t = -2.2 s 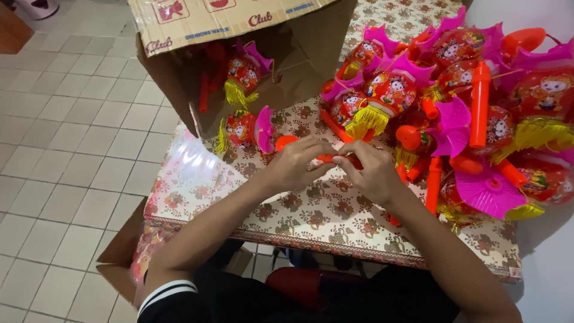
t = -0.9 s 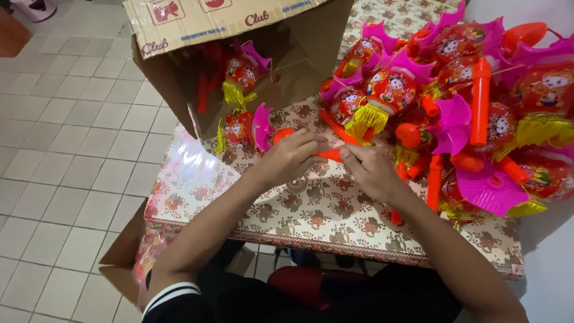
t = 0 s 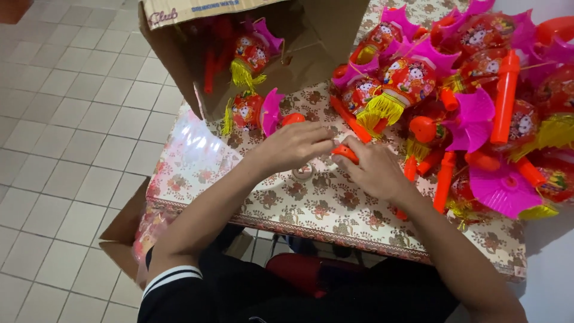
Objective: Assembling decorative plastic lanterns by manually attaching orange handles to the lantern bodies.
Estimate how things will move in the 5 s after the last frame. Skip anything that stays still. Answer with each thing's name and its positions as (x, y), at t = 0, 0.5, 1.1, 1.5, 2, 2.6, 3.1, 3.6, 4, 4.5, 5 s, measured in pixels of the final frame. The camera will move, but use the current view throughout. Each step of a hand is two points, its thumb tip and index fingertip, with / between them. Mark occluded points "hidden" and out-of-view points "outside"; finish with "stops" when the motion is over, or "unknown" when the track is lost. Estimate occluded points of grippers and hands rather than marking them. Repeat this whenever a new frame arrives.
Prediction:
red lantern with pink top and yellow tassel: (253, 112) (275, 120) (294, 107) (314, 113) (312, 113) (325, 117) (342, 133) (335, 122) (330, 118) (329, 123) (316, 112)
orange lantern handle: (348, 155) (359, 133) (378, 119) (387, 120) (372, 127) (364, 132) (368, 153) (366, 143) (358, 135) hidden hidden
left hand: (331, 152)/(336, 147) (304, 104)/(306, 80) (305, 112)/(298, 90) (301, 120)/(311, 99) (291, 112)/(298, 78) (329, 144)/(317, 86) (347, 164)/(336, 108) (342, 159)/(320, 102) (344, 154)/(317, 97) (335, 154)/(311, 95) (327, 148)/(301, 86)
right hand: (336, 162)/(341, 157) (371, 122)/(354, 143) (379, 118)/(369, 107) (393, 123)/(373, 122) (373, 130)/(364, 122) (370, 122)/(374, 108) (369, 131)/(369, 131) (348, 148)/(349, 151) (360, 146)/(357, 145) (360, 137)/(365, 131) (337, 163)/(338, 159)

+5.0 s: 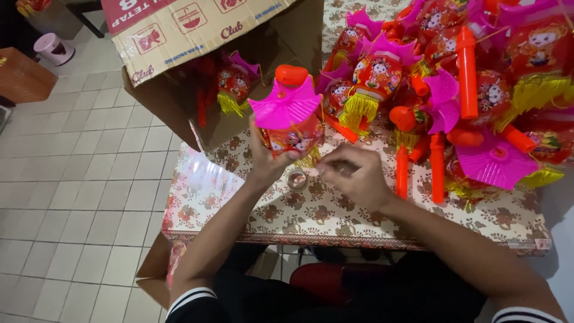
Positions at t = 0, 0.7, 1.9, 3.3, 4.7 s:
red lantern with pink top and yellow tassel: (290, 126) (279, 130) (284, 139) (242, 131) (242, 131)
orange lantern handle: hidden (313, 122) (380, 127) (330, 148) (331, 148)
left hand: (304, 157)/(271, 106) (270, 154)/(263, 106) (263, 154)/(265, 111) (325, 157)/(322, 139) (320, 150)/(315, 138)
right hand: (319, 169)/(320, 165) (331, 144)/(335, 129) (391, 128)/(369, 122) (333, 144)/(328, 145) (326, 155)/(324, 137)

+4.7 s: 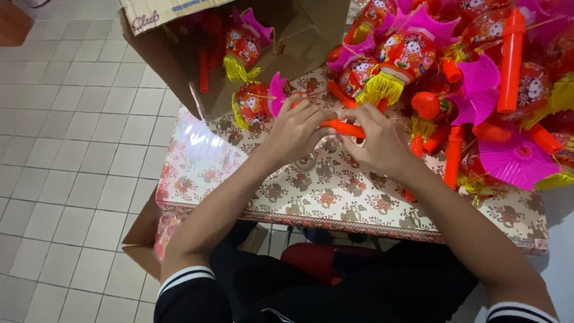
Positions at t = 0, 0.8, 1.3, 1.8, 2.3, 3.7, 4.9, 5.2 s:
orange lantern handle: (348, 130) (345, 129) (339, 129) (334, 143) (332, 140) (340, 121) (356, 129) (354, 131)
left hand: (336, 131)/(332, 117) (332, 120)/(318, 125) (328, 112)/(313, 131) (316, 100)/(317, 96) (319, 109)/(317, 98) (332, 125)/(332, 112) (338, 131)/(342, 118) (339, 136)/(342, 120)
right hand: (341, 137)/(342, 117) (329, 135)/(333, 121) (330, 133)/(332, 122) (319, 152)/(319, 146) (324, 147)/(322, 149) (343, 128)/(343, 118) (346, 133)/(348, 117) (343, 133)/(343, 122)

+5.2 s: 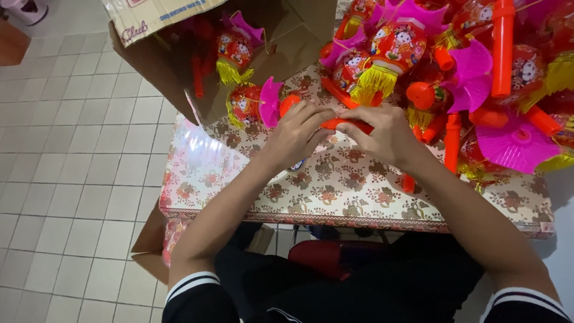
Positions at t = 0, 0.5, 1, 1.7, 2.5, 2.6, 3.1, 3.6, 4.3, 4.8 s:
red lantern with pink top and yellow tassel: (251, 104) (251, 104) (251, 104) (251, 104) (251, 104) (251, 104) (291, 105) (309, 97) (296, 83) (309, 86)
orange lantern handle: (350, 126) (349, 119) (344, 107) (345, 102) (339, 128) (339, 131) (365, 96) (356, 94) (238, 108) hidden
left hand: (335, 131)/(337, 116) (333, 126)/(333, 111) (322, 115)/(322, 99) (321, 115)/(319, 98) (332, 135)/(330, 119) (331, 136)/(329, 119) (302, 137)/(292, 88) (297, 107)/(299, 84) (280, 106)/(286, 86) (311, 118)/(306, 101)
right hand: (339, 128)/(338, 118) (347, 124)/(350, 113) (361, 101)/(363, 110) (363, 100)/(361, 81) (348, 124)/(349, 142) (347, 124)/(350, 143) (377, 88)/(360, 104) (352, 107)/(349, 96) (323, 142)/(324, 132) (331, 134)/(324, 126)

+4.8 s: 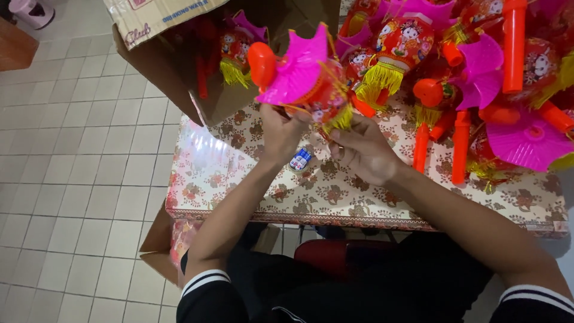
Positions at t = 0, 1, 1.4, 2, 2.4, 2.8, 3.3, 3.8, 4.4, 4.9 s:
red lantern with pink top and yellow tassel: (311, 85) (287, 89) (258, 95) (356, 97) (508, 23) outside outside outside (556, 128) (556, 128)
orange lantern handle: hidden hidden hidden (404, 91) outside outside outside outside hidden hidden
left hand: (313, 117)/(308, 101) (252, 109)/(277, 85) (233, 89)/(262, 77) (308, 54)/(348, 82) outside outside outside outside outside outside
right hand: (334, 133)/(326, 125) (336, 139)/(327, 137) (324, 138)/(320, 120) (388, 92)/(388, 84) outside outside outside outside outside outside

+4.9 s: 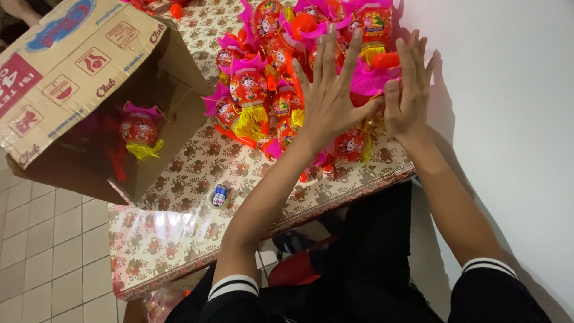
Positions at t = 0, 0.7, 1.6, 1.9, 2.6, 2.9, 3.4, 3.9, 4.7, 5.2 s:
red lantern with pink top and yellow tassel: (139, 130) (139, 130) (139, 137) (137, 150) (98, 155) (124, 167) (138, 177) (113, 193) stops
orange lantern handle: hidden hidden hidden (191, 148) (211, 168) (212, 139) (208, 152) (213, 151) stops
left hand: (388, 93)/(357, 36) (245, 114)/(245, 116) (139, 142)/(116, 125) (108, 151)/(117, 136) (66, 155)/(91, 148) (104, 155)/(122, 150) (118, 157)/(132, 145) (209, 164)/(200, 148) (209, 162)/(206, 151) (209, 160)/(208, 151)
right hand: (392, 79)/(398, 42) (257, 110)/(256, 104) (192, 159)/(200, 154) (198, 166)/(190, 128) (201, 149)/(198, 154) (219, 148)/(201, 126) (208, 153)/(207, 144) (216, 153)/(220, 144) (217, 153)/(217, 142) (217, 161)/(212, 142)

